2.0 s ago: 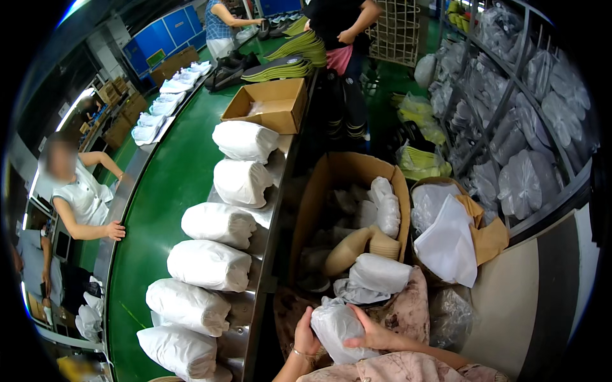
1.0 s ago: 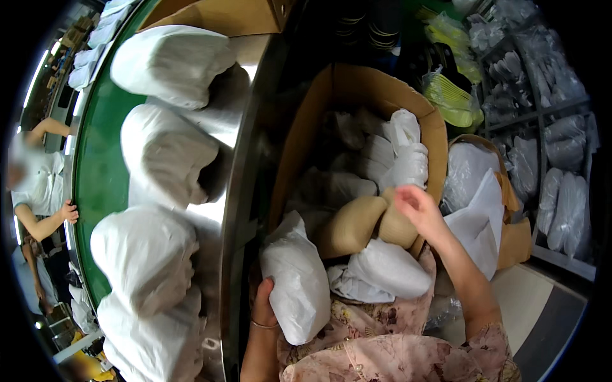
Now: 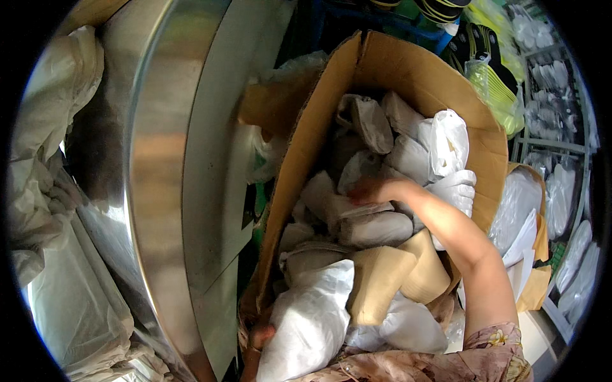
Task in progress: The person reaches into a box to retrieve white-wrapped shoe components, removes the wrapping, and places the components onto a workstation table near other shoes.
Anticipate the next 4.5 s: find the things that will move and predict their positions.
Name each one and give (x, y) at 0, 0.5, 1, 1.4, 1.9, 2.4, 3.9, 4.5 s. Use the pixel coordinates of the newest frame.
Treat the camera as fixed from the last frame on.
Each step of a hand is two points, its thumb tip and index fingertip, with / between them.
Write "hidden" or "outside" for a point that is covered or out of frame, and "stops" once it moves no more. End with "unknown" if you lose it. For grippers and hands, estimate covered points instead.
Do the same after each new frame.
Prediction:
white-wrapped bundle of shoe inserts: (306, 323) (332, 306) (338, 299) (338, 296) (337, 295) (326, 233) hidden hidden
white-wrapped bundle of shoe inserts: (360, 172) (362, 169) (353, 156) (365, 164) (385, 179) (454, 138) (322, 195) (330, 195)
left hand: (285, 324)/(304, 293) (303, 303)/(315, 279) (314, 300)/(324, 270) (313, 289)/(331, 266) (312, 288)/(332, 262) (287, 222)/(318, 208) (296, 182)/(314, 179) (340, 203)/(339, 193)
right hand: (354, 205)/(352, 202) (357, 193)/(351, 187) (358, 180)/(358, 173) (388, 159)/(385, 149) (415, 163)/(407, 148) (481, 144)/(465, 132) (317, 226)/(340, 189) (380, 134)/(383, 132)

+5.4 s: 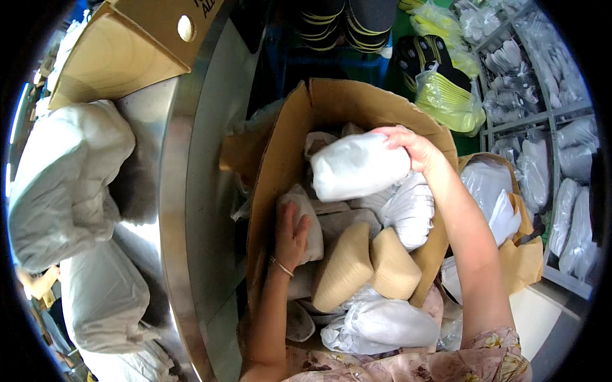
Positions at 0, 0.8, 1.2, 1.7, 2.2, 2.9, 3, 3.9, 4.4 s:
white-wrapped bundle of shoe inserts: (301, 223) (301, 209) (300, 201) (302, 222) (297, 224) stops
white-wrapped bundle of shoe inserts: (359, 166) (306, 223) (289, 233) (280, 255) (271, 264) (284, 298) (285, 300) (288, 299) hidden
white-wrapped bundle of shoe inserts: hidden hidden (325, 150) (325, 150) (325, 150) (326, 146) (326, 147) (341, 138) (356, 230)
left hand: (305, 218)/(296, 203) (279, 223)/(285, 217) (262, 248)/(275, 234) (250, 269)/(265, 253) (238, 278)/(260, 257) (252, 305)/(269, 294) (255, 306)/(271, 296) (285, 310)/(267, 302) (299, 282)/(300, 255)
right hand: (385, 146)/(365, 140) (295, 178)/(292, 171) (312, 219)/(303, 220) (312, 237)/(304, 221) (297, 233)/(291, 220) (338, 166)/(338, 161) (330, 166)/(331, 162) (349, 146)/(343, 137) (374, 265)/(355, 212)

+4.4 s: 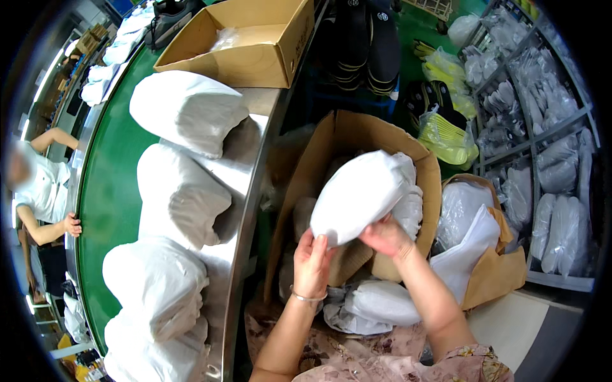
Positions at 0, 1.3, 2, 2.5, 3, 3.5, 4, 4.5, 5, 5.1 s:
white-wrapped bundle of shoe inserts: (361, 196) (323, 294) (327, 299) (332, 285) (332, 258) (313, 267) (294, 298) stops
white-wrapped bundle of shoe inserts: (335, 197) (335, 197) (337, 195) (336, 180) (360, 150) (373, 253) (319, 379) outside outside outside
left hand: (319, 237)/(318, 226) (278, 285)/(280, 273) (278, 289)/(279, 279) (293, 276)/(289, 269) (299, 258)/(295, 255) (284, 255)/(274, 253) (318, 308)/(330, 290) (287, 352)/(319, 331) (305, 375)/(313, 356) (308, 380)/(318, 363)
right hand: (371, 227)/(360, 195) (339, 194)/(343, 189) (336, 193)/(355, 178) (343, 191)/(357, 173) (377, 181)/(399, 157) (374, 271)/(422, 236) (344, 336)/(394, 309) (386, 358)/(377, 325) (387, 373)/(378, 366) outside/(373, 375)

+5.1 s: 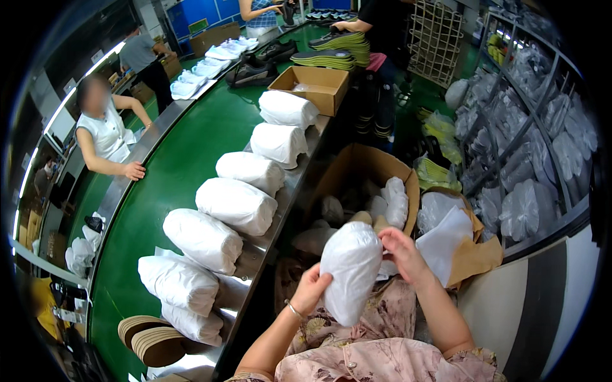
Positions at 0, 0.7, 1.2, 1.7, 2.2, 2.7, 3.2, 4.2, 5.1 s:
white-wrapped bundle of shoe inserts: (350, 271) (349, 307) (342, 314) (352, 318) (352, 303) (348, 297) (336, 284) (351, 278) (344, 292)
left hand: (330, 271)/(336, 264) (321, 293)/(325, 285) (311, 313)/(322, 313) (319, 317)/(321, 308) (320, 314)/(318, 307) (321, 309)/(316, 301) (319, 301)/(309, 289) (333, 307)/(328, 288) (318, 300)/(341, 295)
right hand: (384, 239)/(378, 242) (387, 274)/(376, 273) (383, 279)/(366, 282) (380, 300)/(366, 300) (395, 269)/(386, 260) (381, 286)/(377, 266) (364, 290)/(373, 275) (364, 292)/(363, 283) (369, 254)/(368, 247)

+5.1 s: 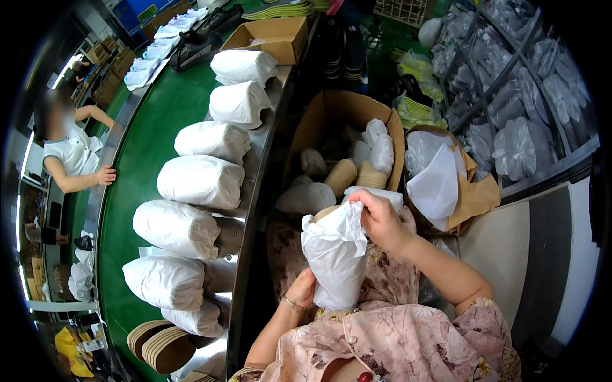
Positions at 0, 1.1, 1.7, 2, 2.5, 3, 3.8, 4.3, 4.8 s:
white-wrapped bundle of shoe inserts: (336, 256) (336, 259) (320, 259) (318, 267) (307, 252) (326, 239) (342, 213) (357, 211) (359, 215)
left hand: (309, 268)/(334, 257) (319, 275)/(332, 263) (324, 278)/(325, 247) (324, 262)/(320, 233) (320, 244)/(327, 228) (319, 245)/(339, 236) (334, 282)/(336, 255) (333, 280)/(336, 262) (337, 272)/(338, 261)
right hand: (354, 210)/(352, 203) (355, 232)/(359, 224) (352, 266)/(351, 250) (337, 274)/(342, 233) (331, 285)/(324, 260) (334, 251)/(334, 250) (371, 215)/(361, 209) (385, 213)/(364, 207) (372, 226)/(358, 223)

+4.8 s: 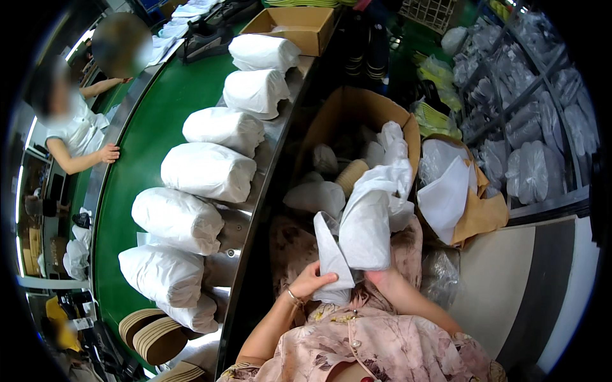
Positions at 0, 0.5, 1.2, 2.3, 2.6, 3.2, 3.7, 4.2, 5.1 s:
white-wrapped bundle of shoe inserts: (331, 255) (335, 215) (340, 223) hidden hidden hidden hidden hidden hidden
white-wrapped bundle of shoe inserts: (368, 222) (394, 215) (405, 217) (362, 197) (359, 212) (345, 229) (335, 232) (295, 208) (307, 207)
left hand: (339, 278)/(341, 266) (341, 245)/(319, 235) (336, 234)/(337, 216) (341, 235)/(344, 219) (337, 240)/(339, 227) (322, 240)/(325, 231) (326, 249)/(325, 236) (293, 235)/(303, 220) (295, 233)/(308, 219)
right hand: (379, 235)/(365, 229) (414, 217)/(401, 209) (421, 226)/(409, 216) (390, 215)/(379, 207) (400, 190)/(393, 171) (386, 214)/(379, 192) (344, 232)/(337, 220) (304, 248)/(297, 230) (309, 252)/(300, 235)

